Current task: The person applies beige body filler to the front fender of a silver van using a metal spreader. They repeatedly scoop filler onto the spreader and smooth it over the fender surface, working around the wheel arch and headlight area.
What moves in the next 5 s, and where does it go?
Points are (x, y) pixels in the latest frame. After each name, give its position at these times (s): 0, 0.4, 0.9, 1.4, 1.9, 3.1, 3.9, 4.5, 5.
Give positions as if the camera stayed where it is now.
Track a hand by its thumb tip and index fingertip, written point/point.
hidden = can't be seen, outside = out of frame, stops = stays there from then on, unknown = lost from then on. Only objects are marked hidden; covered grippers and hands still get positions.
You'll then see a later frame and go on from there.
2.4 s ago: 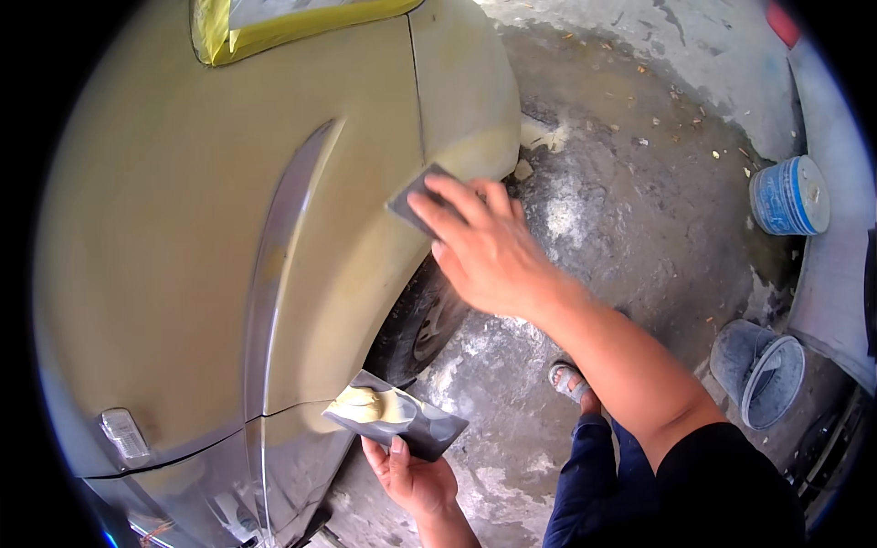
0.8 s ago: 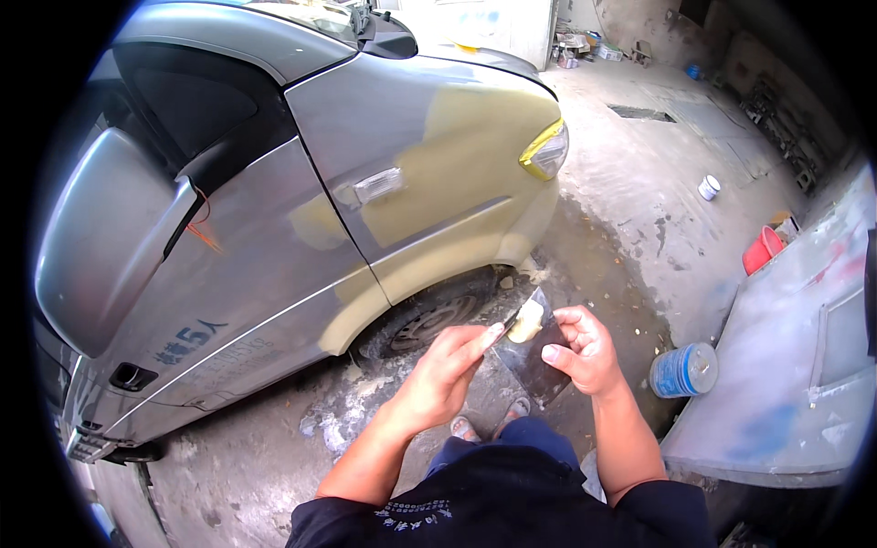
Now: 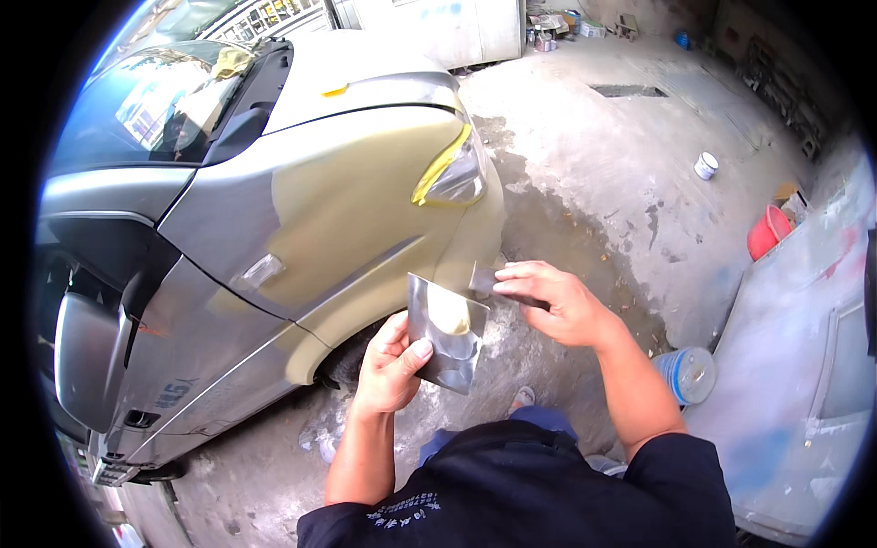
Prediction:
metal plate with beige filler: (445, 333) (479, 306) (376, 288) (370, 286) (519, 303) (484, 327) (472, 278) (448, 342) (442, 345)
dark metal spreader: (515, 295) (483, 237) (360, 248) (369, 247) (530, 278) (497, 302) (506, 269) (514, 263) (484, 217)
left hand: (426, 347)/(429, 308) (461, 317)/(464, 284) (359, 301)/(365, 276) (357, 290)/(363, 266) (511, 301)/(510, 286) (477, 327)/(474, 308) (478, 302)/(468, 273) (446, 359)/(441, 335) (443, 360)/(436, 340)
right hand: (529, 309)/(504, 283) (504, 252)/(498, 224) (361, 80)/(367, 80) (408, 215)/(406, 215) (544, 269)/(513, 279) (516, 269)/(495, 291) (506, 302)/(502, 272) (511, 272)/(509, 258) (483, 229)/(483, 210)

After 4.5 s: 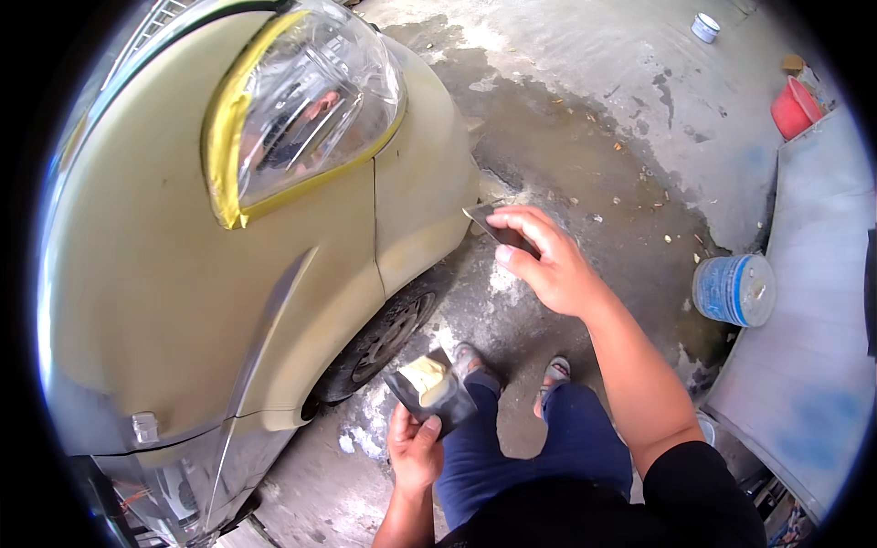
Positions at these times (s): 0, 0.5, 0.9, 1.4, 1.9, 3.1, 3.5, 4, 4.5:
metal plate with beige filler: (430, 392) (437, 350) (439, 354) (442, 348) (442, 344) (426, 352) stops
dark metal spreader: (503, 230) (422, 157) (410, 153) (402, 166) (402, 192) (401, 243) (400, 254) (403, 264) (402, 251)
left hand: (435, 420)/(416, 383) (444, 370)/(428, 346) (447, 371)/(429, 348) (449, 365)/(431, 342) (448, 362)/(432, 339) (436, 370)/(415, 347) (434, 372)/(412, 350) stops
right hand: (502, 253)/(491, 222) (428, 180)/(418, 145) (414, 174)/(406, 140) (405, 190)/(397, 157) (404, 216)/(397, 183) (399, 267)/(393, 238) (398, 278)/(392, 249) (409, 285)/(401, 257) (399, 275)/(395, 247)

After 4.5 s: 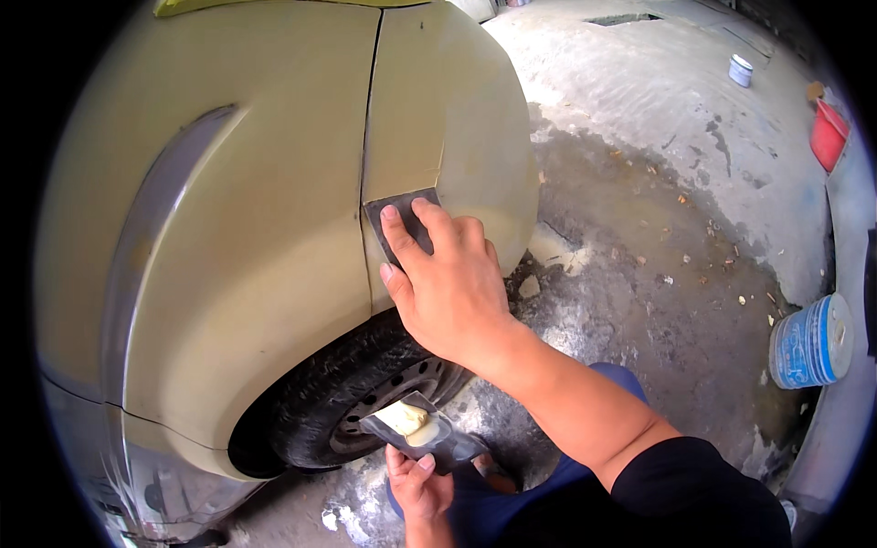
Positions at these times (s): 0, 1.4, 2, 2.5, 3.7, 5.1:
metal plate with beige filler: (422, 432) (420, 432) (415, 429) (392, 433) (377, 409) (390, 425)
dark metal spreader: (406, 226) (405, 247) (400, 259) (416, 293) (474, 379) (413, 306)
left hand: (431, 461)/(402, 419) (430, 462)/(401, 420) (425, 459)/(394, 419) (411, 465)/(374, 427) (401, 441)/(353, 411) (400, 447)/(370, 415)
right hand: (395, 270)/(394, 217) (404, 278)/(401, 228) (406, 296)/(400, 248) (412, 336)/(405, 288) (493, 408)/(471, 384) (411, 346)/(397, 301)

